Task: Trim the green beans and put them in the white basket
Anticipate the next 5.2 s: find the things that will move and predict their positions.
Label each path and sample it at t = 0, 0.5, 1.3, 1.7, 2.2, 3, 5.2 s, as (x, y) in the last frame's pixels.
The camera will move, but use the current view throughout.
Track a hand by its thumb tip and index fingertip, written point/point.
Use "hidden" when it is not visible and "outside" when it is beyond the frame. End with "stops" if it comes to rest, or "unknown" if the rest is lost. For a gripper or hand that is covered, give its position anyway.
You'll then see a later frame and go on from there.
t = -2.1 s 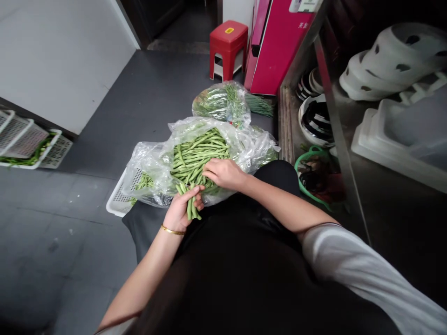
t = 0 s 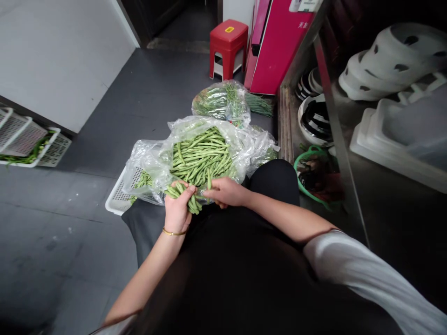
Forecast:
bunch of green beans: (184, 196) (200, 202) (188, 204) (198, 197) (197, 211) (196, 205) hidden
long green bean: hidden hidden hidden (199, 172) (209, 170) (208, 181) hidden
left hand: (198, 187)/(190, 187) (214, 208)/(209, 203) (194, 193)/(193, 187) (209, 188)/(201, 185) (213, 199)/(211, 195) (209, 198)/(201, 191) (116, 226)/(131, 214)
right hand: (202, 196)/(208, 201) (222, 204)/(220, 203) (187, 164)/(191, 164) (217, 207)/(218, 207) (205, 181)/(211, 181) (208, 184)/(212, 186) (216, 162)/(221, 163)

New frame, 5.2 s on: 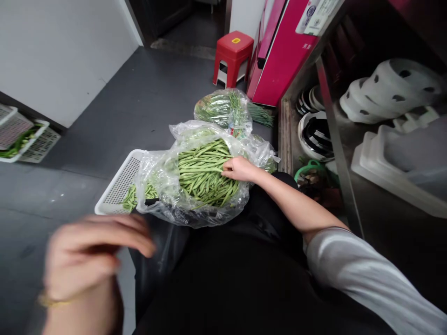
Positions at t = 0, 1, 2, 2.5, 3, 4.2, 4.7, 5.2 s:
bunch of green beans: hidden (230, 201) (204, 203) (214, 217) (204, 220) (210, 209) (193, 204) (209, 212)
left hand: (130, 252)/(145, 236) (227, 215)/(234, 226) (217, 205)/(210, 203) (220, 226)/(214, 226) (208, 219)/(206, 224) (224, 218)/(216, 214) (210, 208)/(202, 204) (223, 221)/(217, 217)
right hand: (223, 173)/(228, 175) (230, 181)/(223, 181) (218, 224)/(228, 226) (230, 231)/(237, 235) (226, 211)/(235, 207) (222, 205)/(227, 206) (232, 245)/(237, 242) (231, 210)/(232, 203)

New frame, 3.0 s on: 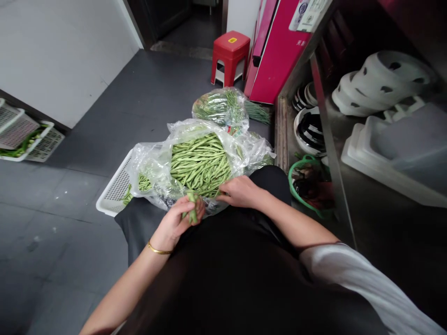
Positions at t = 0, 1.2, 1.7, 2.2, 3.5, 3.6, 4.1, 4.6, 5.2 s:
bunch of green beans: (192, 206) (200, 197) (182, 192) (198, 200) (192, 195) (196, 198) (198, 216) (189, 196) (200, 216)
left hand: (195, 205)/(194, 210) (212, 205)/(205, 202) (199, 196)/(191, 192) (211, 208)/(206, 205) (209, 193)/(206, 194) (211, 197)/(206, 198) (210, 219)/(210, 219) (203, 195)/(195, 194) (214, 216)/(212, 203)
right hand: (215, 200)/(225, 197) (210, 193)/(215, 195) (217, 228)/(223, 227) (219, 197)/(221, 192) (211, 211)/(217, 211) (214, 224)/(218, 223) (202, 197)/(207, 197) (201, 220)/(209, 208) (216, 186)/(217, 199)

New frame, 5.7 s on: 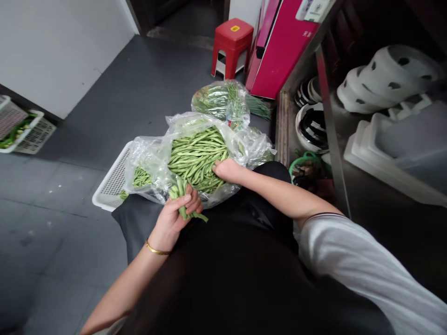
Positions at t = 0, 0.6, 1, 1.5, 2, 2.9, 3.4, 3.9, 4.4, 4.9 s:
bunch of green beans: (182, 199) (200, 200) (196, 199) (198, 203) (197, 204) (199, 200) (102, 197) hidden hidden hidden
bunch of green beans: hidden hidden hidden hidden hidden hidden hidden hidden (206, 182) (212, 194)
long green bean: hidden (210, 189) (202, 169) (221, 191) (212, 195) hidden hidden hidden hidden hidden
left hand: (193, 198)/(188, 200) (205, 185)/(209, 183) (211, 198)/(204, 195) (207, 199)/(201, 201) (209, 204)/(209, 199) (211, 204)/(202, 197) (130, 197)/(116, 189) (94, 151)/(124, 171) (212, 181)/(216, 183) (214, 200)/(216, 201)
right hand: (218, 172)/(217, 171) (218, 204)/(219, 206) (215, 222)/(220, 223) (207, 199)/(203, 193) (208, 191)/(206, 197) (217, 195)/(220, 193) (219, 182)/(224, 187) (215, 171)/(219, 173) (215, 206)/(220, 208) (221, 170)/(216, 175)

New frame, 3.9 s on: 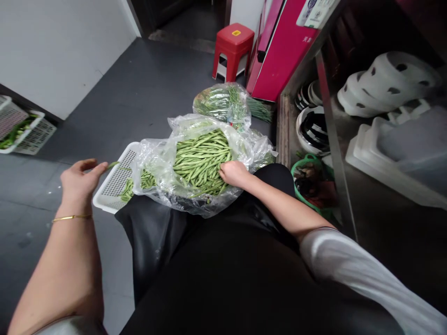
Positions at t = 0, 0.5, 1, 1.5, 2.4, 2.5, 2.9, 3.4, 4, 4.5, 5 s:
bunch of green beans: hidden (213, 184) (218, 195) (219, 197) (212, 208) (216, 203) (194, 204) (206, 198) (187, 202) (208, 188) (213, 199)
long green bean: hidden hidden hidden hidden hidden hidden hidden hidden hidden (208, 169) (225, 184)
left hand: (106, 153)/(134, 173) (219, 183)/(222, 185) (221, 202)/(222, 202) (221, 196)/(216, 202) (226, 214)/(221, 214) (224, 206)/(215, 207) (203, 199)/(205, 192) (212, 183)/(215, 183) (199, 189)/(201, 188) (221, 174)/(220, 174) (225, 196)/(226, 199)
right hand: (219, 172)/(223, 175) (221, 208)/(226, 210) (229, 172)/(223, 177) (218, 198)/(224, 202) (220, 205)/(221, 209) (224, 186)/(220, 197) (216, 171)/(215, 169) (218, 208)/(218, 212) (209, 174)/(209, 173) (230, 191)/(230, 190) (231, 173)/(225, 178)

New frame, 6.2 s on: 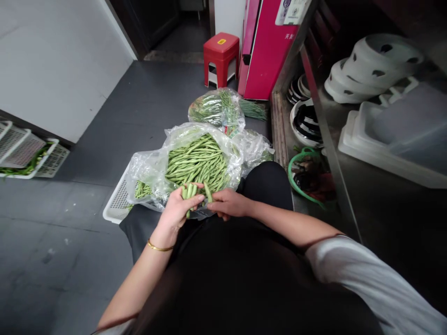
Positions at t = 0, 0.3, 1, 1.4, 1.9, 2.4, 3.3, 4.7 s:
bunch of green beans: (189, 195) (199, 202) (171, 201) (186, 204) (188, 197) (185, 205) (196, 201) (183, 194)
left hand: (205, 199)/(200, 188) (212, 207)/(207, 206) (176, 194)/(176, 195) (196, 197)/(196, 196) (203, 190)/(195, 192) (203, 208)/(195, 206) (209, 208)/(202, 207) (198, 193)/(191, 189)
right hand: (209, 205)/(218, 209) (208, 199)/(215, 196) (213, 180)/(210, 178) (211, 156)/(215, 157) (213, 200)/(211, 197) (204, 193)/(204, 194) (206, 196)/(212, 196) (214, 213)/(218, 215)

